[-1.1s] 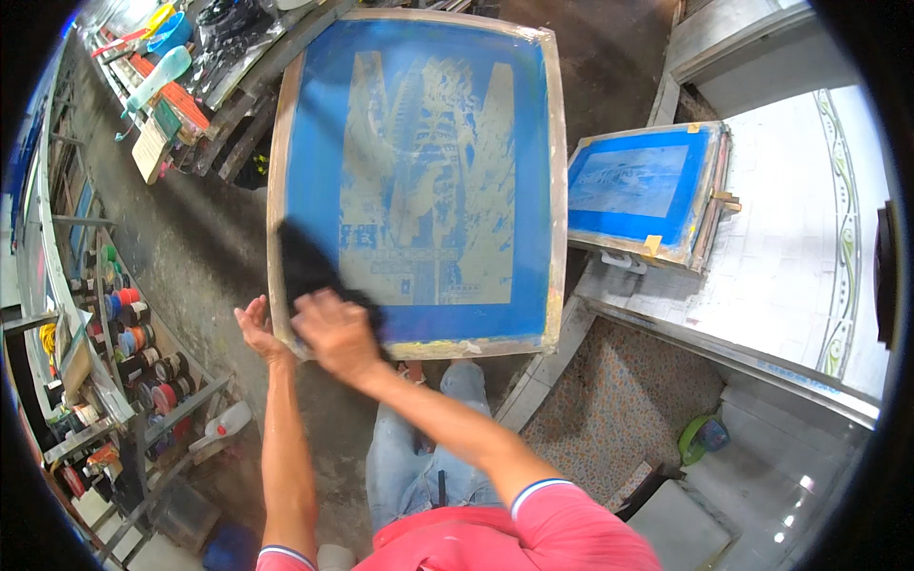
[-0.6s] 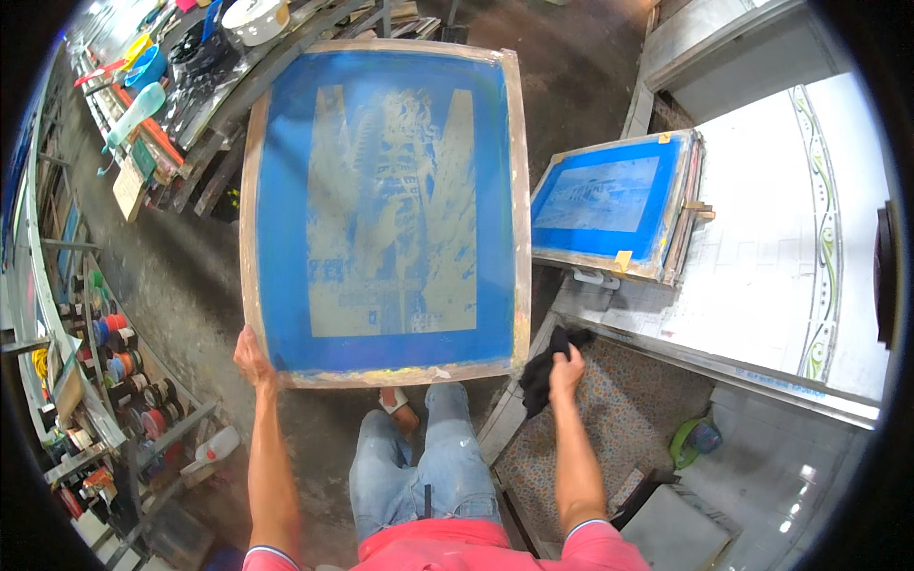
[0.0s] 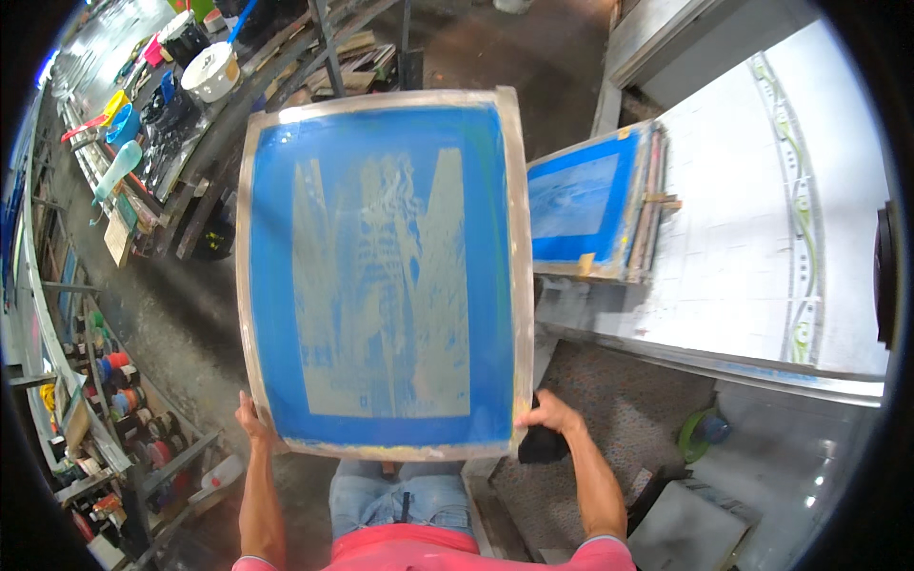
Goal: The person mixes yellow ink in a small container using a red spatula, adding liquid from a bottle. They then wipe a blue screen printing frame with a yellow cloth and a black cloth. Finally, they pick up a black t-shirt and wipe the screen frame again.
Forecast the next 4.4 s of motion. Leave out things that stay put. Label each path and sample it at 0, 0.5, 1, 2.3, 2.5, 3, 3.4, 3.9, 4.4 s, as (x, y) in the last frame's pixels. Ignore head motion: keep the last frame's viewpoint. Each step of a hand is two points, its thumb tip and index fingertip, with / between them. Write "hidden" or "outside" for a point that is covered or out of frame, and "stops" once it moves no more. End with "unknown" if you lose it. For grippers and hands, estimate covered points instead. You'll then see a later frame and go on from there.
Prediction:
large blue screen printing frame: (383, 278) (475, 234) (559, 172) (414, 301) (388, 270) (386, 225) (370, 214) stops
black cloth: (541, 440) (563, 506) (576, 516) (556, 484) (548, 476) (528, 389) (519, 394) (417, 181) (381, 160)
left hand: (235, 392)/(255, 413) (275, 332)/(292, 349) (294, 253)/(307, 264) (317, 361)/(331, 348) (318, 336)/(332, 323) (323, 299)/(332, 282) (300, 308)/(310, 289) (282, 316)/(264, 316) (280, 319)/(260, 322)
right hand: (516, 424)/(512, 401) (550, 484)/(557, 458) (565, 484)/(578, 462) (604, 473)/(598, 464) (594, 473)/(593, 459) (610, 406)/(611, 388) (568, 353)/(555, 348) (389, 182)/(409, 158) (361, 176)/(361, 155)

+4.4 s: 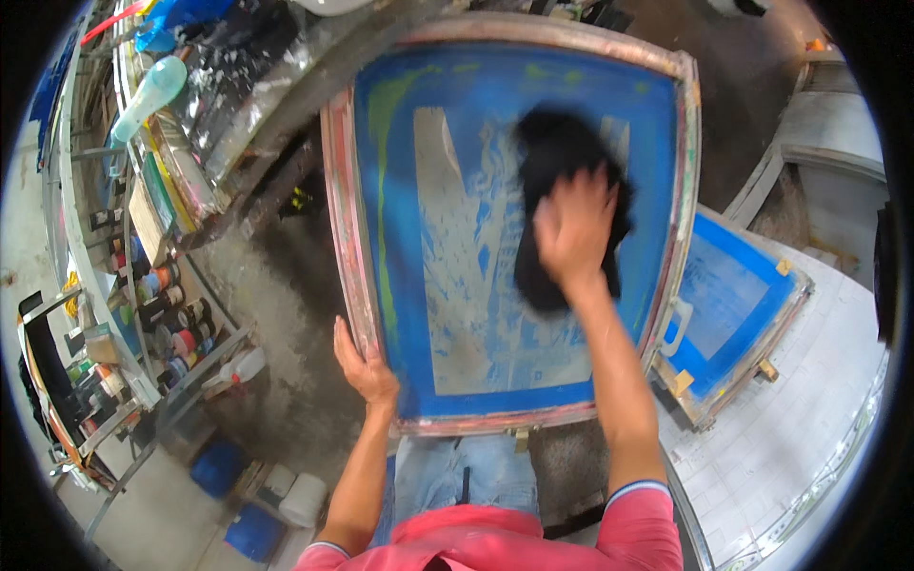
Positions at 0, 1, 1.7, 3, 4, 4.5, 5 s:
large blue screen printing frame: (511, 228) (507, 256) (505, 252) (507, 236) (513, 263) (512, 258) (509, 248)
black cloth: (568, 200) (610, 340) (606, 328) (665, 113) (583, 485) (492, 370) (429, 226)
left hand: (371, 340)/(340, 319) (357, 330)/(344, 312) (370, 325)/(352, 302) (370, 337)/(344, 320) (372, 326)/(352, 311) (376, 333)/(358, 311) (378, 350)/(352, 320)
right hand: (533, 206)/(544, 176) (574, 362)/(593, 342) (581, 319)/(613, 303) (675, 94)/(671, 69) (618, 474)/(606, 458) (473, 405)/(475, 376) (434, 242)/(426, 214)

